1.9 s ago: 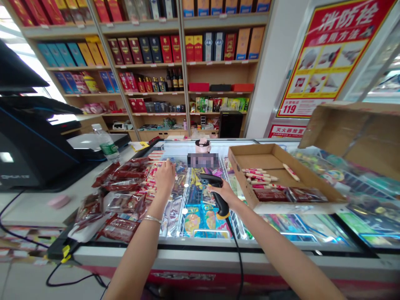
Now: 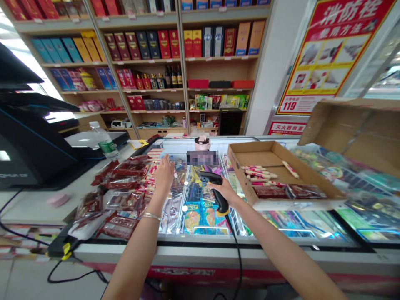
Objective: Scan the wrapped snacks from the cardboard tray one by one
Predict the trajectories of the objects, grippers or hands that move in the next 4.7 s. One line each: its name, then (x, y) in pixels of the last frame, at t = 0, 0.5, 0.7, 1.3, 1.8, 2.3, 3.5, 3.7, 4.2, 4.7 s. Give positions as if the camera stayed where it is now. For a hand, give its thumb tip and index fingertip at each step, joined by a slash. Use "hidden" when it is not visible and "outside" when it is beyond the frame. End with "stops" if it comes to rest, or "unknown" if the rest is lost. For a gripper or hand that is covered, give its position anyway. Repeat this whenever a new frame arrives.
pink-tipped wrapped sausage stick: (173, 168) (173, 169) (173, 169) (174, 169) (174, 169) (174, 170) (181, 168) stops
left hand: (173, 163)/(168, 157) (174, 164)/(173, 160) (173, 165)/(173, 159) (174, 166)/(174, 160) (174, 165)/(174, 160) (176, 165)/(174, 162) (180, 168)/(182, 160) (181, 171)/(183, 167) (178, 169)/(177, 167) (179, 169)/(178, 167)

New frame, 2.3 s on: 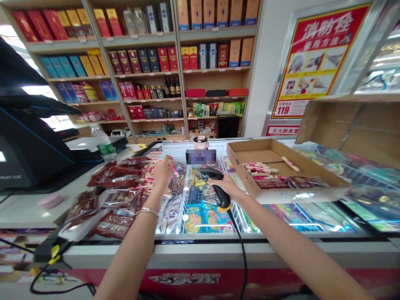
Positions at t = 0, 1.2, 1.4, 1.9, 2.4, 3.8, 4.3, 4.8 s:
black and yellow barcode scanner: (217, 185) (218, 185) (218, 184) (218, 185) (218, 185) (264, 145) (224, 173) (225, 175)
pink-tipped wrapped sausage stick: (173, 167) (179, 165) (180, 163) (177, 164) (177, 163) hidden hidden hidden
left hand: (175, 162)/(172, 160) (179, 165)/(181, 157) (180, 168)/(182, 164) (177, 166)/(176, 163) (178, 165)/(177, 163) (169, 180)/(168, 176) (162, 183)/(166, 183) (161, 182)/(163, 182)
right hand: (207, 183)/(211, 179) (209, 181)/(212, 178) (210, 181)/(212, 178) (210, 183)/(212, 179) (209, 183)/(211, 179) (258, 139)/(257, 140) (217, 168)/(219, 168) (219, 170)/(223, 170)

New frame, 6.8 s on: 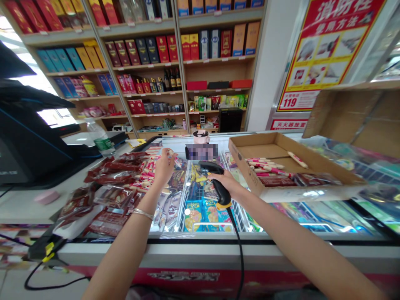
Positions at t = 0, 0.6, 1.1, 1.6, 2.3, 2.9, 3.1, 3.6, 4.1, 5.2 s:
black and yellow barcode scanner: (217, 180) (268, 146) (378, 162) (297, 170) (216, 177) stops
pink-tipped wrapped sausage stick: (171, 156) (177, 153) (243, 155) hidden hidden hidden hidden hidden hidden hidden
pink-tipped wrapped sausage stick: hidden hidden hidden hidden hidden hidden hidden hidden (157, 144) (178, 162)
left hand: (176, 155)/(173, 152) (180, 153)/(178, 150) (241, 157)/(235, 156) (178, 156)/(179, 154) (165, 168)/(167, 167) (163, 156)/(164, 152) (163, 157)/(165, 157) (162, 157)/(163, 157) (154, 148)/(156, 147) (179, 159)/(180, 157)
right hand: (208, 177)/(211, 174) (254, 143)/(254, 139) (364, 160)/(364, 162) unknown

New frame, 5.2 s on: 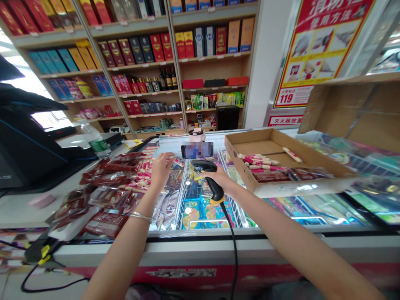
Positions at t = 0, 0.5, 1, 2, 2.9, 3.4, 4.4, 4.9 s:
black and yellow barcode scanner: (210, 178) (332, 142) (361, 153) (208, 180) (211, 180) (211, 178) (253, 151) (269, 140)
pink-tipped wrapped sausage stick: (173, 161) (220, 149) hidden hidden hidden hidden hidden hidden
pink-tipped wrapped sausage stick: hidden hidden hidden hidden (177, 157) (176, 159) (184, 150) (245, 156)
left hand: (174, 159)/(175, 156) (215, 151)/(214, 149) (194, 144)/(195, 144) (161, 160)/(160, 159) (174, 154)/(167, 147) (174, 154)/(174, 147) (179, 144)/(172, 143) (244, 149)/(238, 145)
right hand: (201, 175)/(204, 170) (317, 136)/(318, 137) (344, 147)/(345, 152) (199, 176)/(201, 173) (202, 176)/(205, 172) (203, 176)/(205, 174) (239, 146)/(240, 145) unknown

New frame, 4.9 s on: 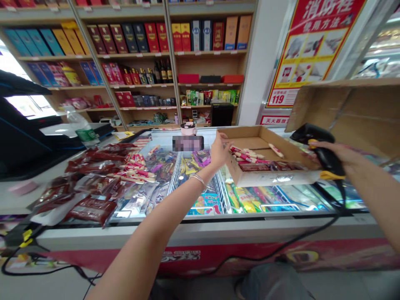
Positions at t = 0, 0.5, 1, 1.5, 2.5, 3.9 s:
black and yellow barcode scanner: (252, 132) (266, 124) (202, 161) (210, 157) (198, 169) (198, 171)
pink-tipped wrapped sausage stick: hidden hidden hidden (158, 141) (163, 148) (164, 154)
left hand: (232, 142)/(226, 138) (158, 143)/(156, 139) (153, 149)/(154, 150) (163, 145)/(160, 142) (165, 140)/(164, 145) (156, 139)/(162, 143)

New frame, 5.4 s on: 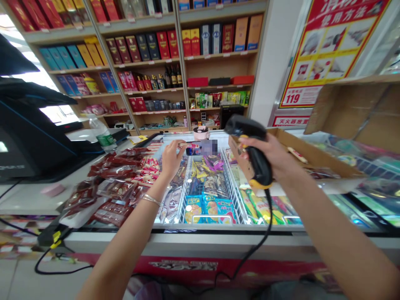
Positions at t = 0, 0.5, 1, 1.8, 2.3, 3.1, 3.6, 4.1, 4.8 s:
black and yellow barcode scanner: (253, 147) (287, 138) (321, 128) (217, 178) (217, 178) (218, 178) (217, 179) (245, 156) (366, 150)
pink-tipped wrapped sausage stick: (189, 146) (243, 151) hidden hidden hidden hidden hidden hidden hidden
pink-tipped wrapped sausage stick: hidden hidden hidden hidden (167, 153) (175, 157) (170, 155) (173, 142) hidden
left hand: (186, 147)/(186, 145) (240, 149)/(242, 147) (158, 146)/(159, 143) (160, 163)/(159, 164) (168, 153)/(167, 148) (176, 149)/(172, 150) (176, 148)/(170, 149) (170, 145)/(166, 145) (230, 144)/(228, 148)

